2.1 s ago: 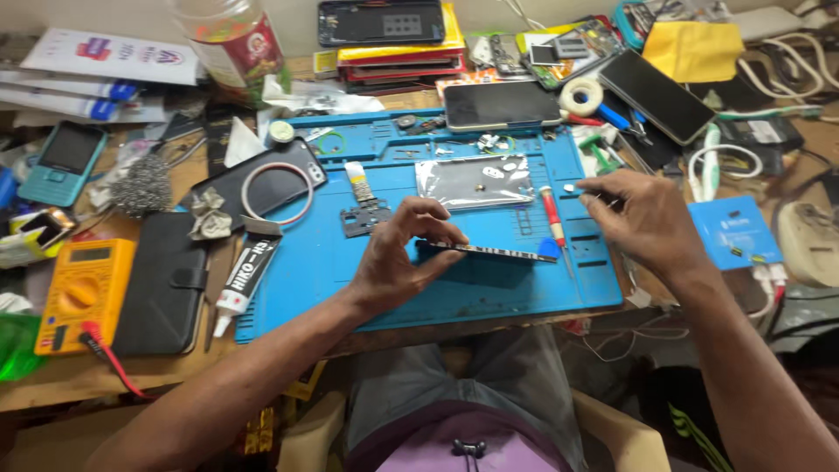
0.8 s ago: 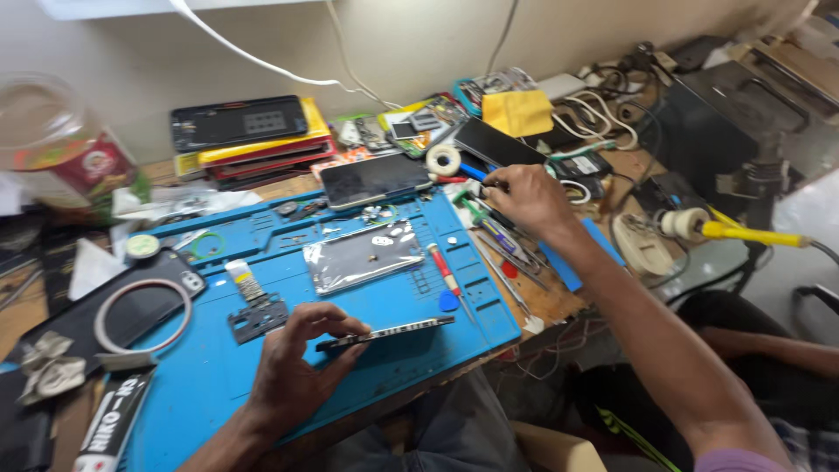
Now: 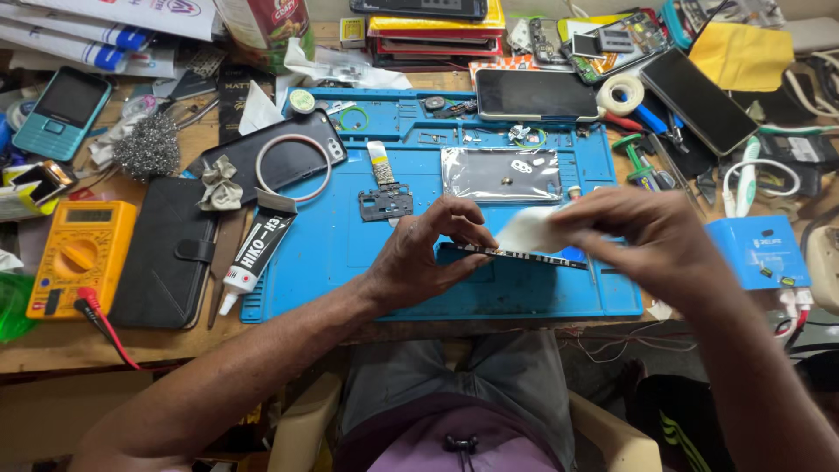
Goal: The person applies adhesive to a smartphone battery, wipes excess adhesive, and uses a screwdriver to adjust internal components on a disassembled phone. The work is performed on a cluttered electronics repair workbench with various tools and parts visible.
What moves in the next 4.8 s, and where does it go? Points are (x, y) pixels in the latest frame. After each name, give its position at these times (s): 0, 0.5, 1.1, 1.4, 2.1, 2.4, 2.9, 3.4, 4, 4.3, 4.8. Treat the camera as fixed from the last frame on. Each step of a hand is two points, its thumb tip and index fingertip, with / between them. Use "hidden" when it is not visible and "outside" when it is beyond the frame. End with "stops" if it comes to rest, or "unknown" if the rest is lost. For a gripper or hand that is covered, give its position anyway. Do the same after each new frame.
realme smartphone with exposed battery: (514, 256) (494, 253) (505, 255) (515, 256) (481, 256) (478, 261) (479, 258) (481, 259) (517, 261) (507, 256) (514, 262)
small white wiping cloth: (530, 231) (493, 241) (489, 243) (509, 210) (493, 252) (490, 261) (492, 256) (495, 257) (518, 228) (514, 244) (529, 231)
left hand: (484, 264)/(477, 221) (485, 264)/(472, 215) (486, 261)/(469, 210) (485, 262)/(472, 220) (484, 262)/(472, 222) (486, 268)/(472, 224) (483, 264)/(479, 229) (481, 264)/(483, 255) (481, 266)/(474, 217) (479, 264)/(469, 241) (476, 267)/(466, 249)
right hand: (584, 238)/(568, 217) (504, 254)/(498, 243) (494, 255)/(506, 250) (532, 210)/(527, 209) (509, 276)/(495, 254) (505, 275)/(478, 255) (510, 269)/(491, 247) (508, 265)/(500, 248) (538, 214)/(530, 219) (542, 247)/(534, 231) (551, 234)/(540, 221)

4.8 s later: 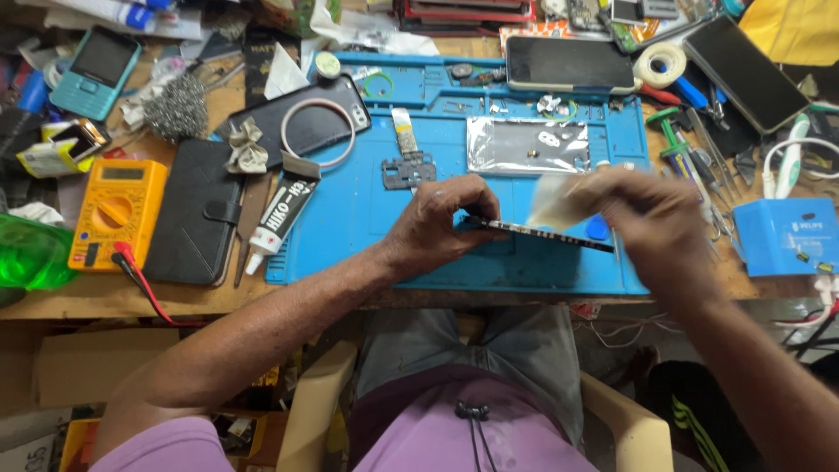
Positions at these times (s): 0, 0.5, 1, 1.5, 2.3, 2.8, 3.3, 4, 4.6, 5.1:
realme smartphone with exposed battery: (540, 235) (539, 243) (535, 224) (532, 227) (532, 222) (533, 230) (529, 218) (523, 215) (520, 214) (536, 242)
small white wiping cloth: (558, 202) (572, 253) (522, 244) (541, 238) (549, 248) (554, 254) (532, 246) (530, 247) (530, 245) (555, 207)
right hand: (582, 206)/(570, 191) (569, 262)/(565, 230) (542, 261)/(532, 233) (569, 255)/(556, 236) (529, 279)/(511, 245) (552, 258)/(547, 234) (523, 251)/(518, 237) (516, 250)/(517, 239) (517, 249)/(514, 237) (574, 201)/(579, 190)

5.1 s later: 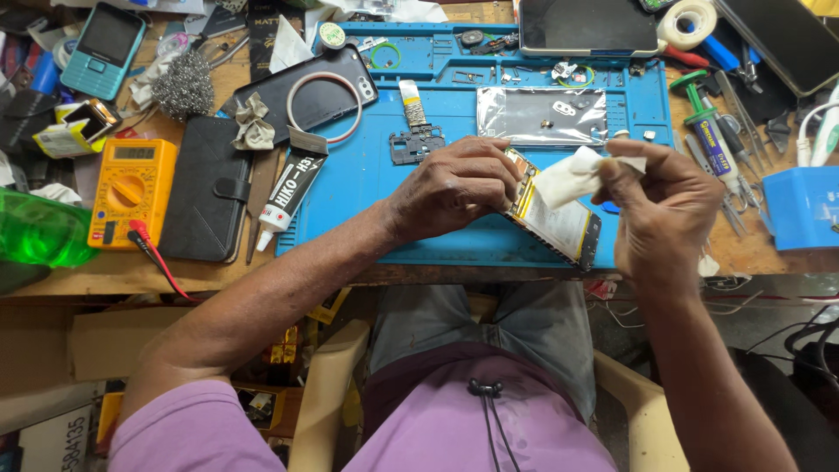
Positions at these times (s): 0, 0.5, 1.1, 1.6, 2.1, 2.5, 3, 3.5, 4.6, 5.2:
realme smartphone with exposed battery: (551, 214) (540, 197) (539, 197) (555, 208) (567, 207) (552, 163) (571, 190) (552, 156) (513, 175) (512, 174)
small white wiping cloth: (572, 177) (537, 216) (544, 209) (625, 138) (594, 195) (597, 186) (597, 186) (597, 186) hidden hidden
left hand: (511, 214)/(501, 208) (510, 211)/(503, 202) (512, 207)/(504, 189) (512, 208)/(506, 186) (526, 201)/(522, 186) (569, 160)/(566, 120) (550, 210)/(557, 196) (561, 177)/(562, 154) (526, 133)/(527, 135) (527, 136)/(528, 138)
right hand: (592, 169)/(597, 157) (554, 238)/(537, 219) (566, 195)/(554, 178) (643, 129)/(629, 120) (652, 206)/(647, 180) (582, 216)/(608, 153) (616, 158)/(599, 156) (576, 174)/(578, 145) (556, 163)/(547, 159) (554, 163)/(547, 159)

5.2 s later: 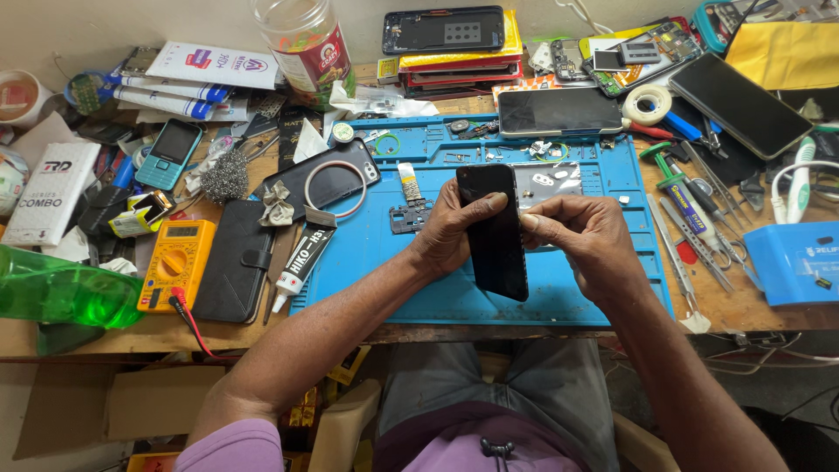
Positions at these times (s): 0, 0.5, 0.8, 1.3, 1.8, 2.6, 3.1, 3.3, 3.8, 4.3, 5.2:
realme smartphone with exposed battery: (493, 232) (492, 232) (493, 234) (498, 232) (500, 234) (499, 235) (499, 233) (499, 234) (497, 226) (597, 177) (497, 254)
left hand: (500, 201)/(503, 202) (500, 201)/(505, 203) (501, 202)/(504, 202) (508, 197)/(512, 199) (508, 200)/(513, 200) (509, 202)/(511, 204) (509, 203)/(511, 204) (509, 202)/(511, 205) (504, 193)/(504, 192) (443, 124)/(465, 111) (457, 308)/(463, 259)
right hand: (529, 222)/(524, 219) (530, 224)/(524, 218) (530, 223)/(525, 219) (536, 221)/(528, 218) (539, 223)/(532, 220) (538, 224)/(532, 222) (539, 223)/(532, 221) (539, 222)/(533, 221) (546, 216)/(530, 214) (614, 217)/(618, 194) (536, 303)/(506, 271)

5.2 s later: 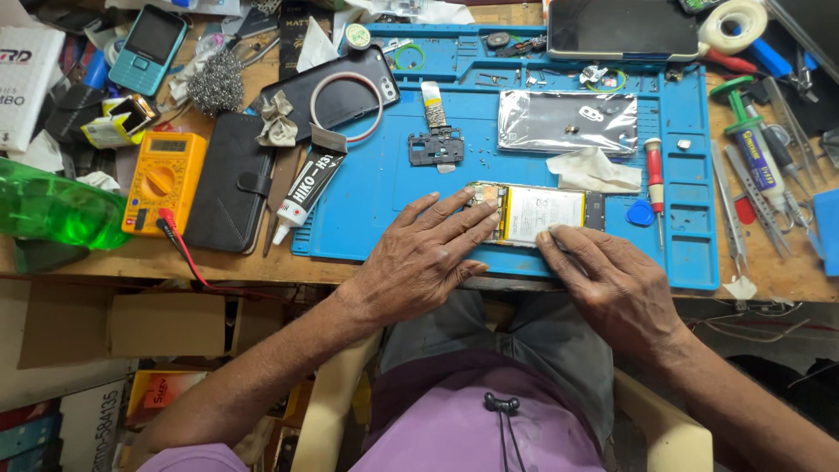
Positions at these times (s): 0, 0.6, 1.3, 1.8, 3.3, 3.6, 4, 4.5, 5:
left hand: (484, 273)/(495, 219) (479, 277)/(497, 225) (478, 281)/(498, 237) (479, 280)/(496, 232) (480, 263)/(506, 239) (481, 264)/(507, 238) (475, 249)/(505, 221) (477, 243)/(509, 217) (474, 244)/(504, 211)
right hand: (571, 274)/(543, 237) (523, 284)/(528, 227) (517, 212)/(524, 203) (513, 214)/(523, 205) (553, 262)/(546, 216) (543, 268)/(537, 218) (519, 286)/(517, 238) stops

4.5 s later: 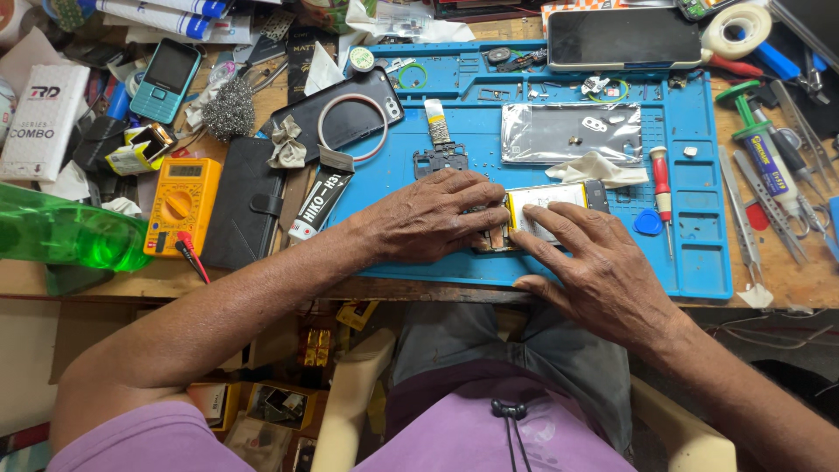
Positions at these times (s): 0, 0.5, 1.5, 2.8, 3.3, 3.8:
black motherboard cover plate: (440, 161) (440, 161) (440, 161) (433, 162) (497, 206) (476, 209)
left hand: (478, 243)/(508, 216) (475, 244)/(503, 209) (480, 261)/(505, 234) (419, 178)/(424, 142) (485, 190)/(477, 188) (423, 227)/(418, 194)
right hand: (520, 286)/(516, 233) (518, 287)/(516, 232) (538, 258)/(530, 219) (603, 228)/(615, 191) (508, 250)/(505, 202) (491, 243)/(467, 204)

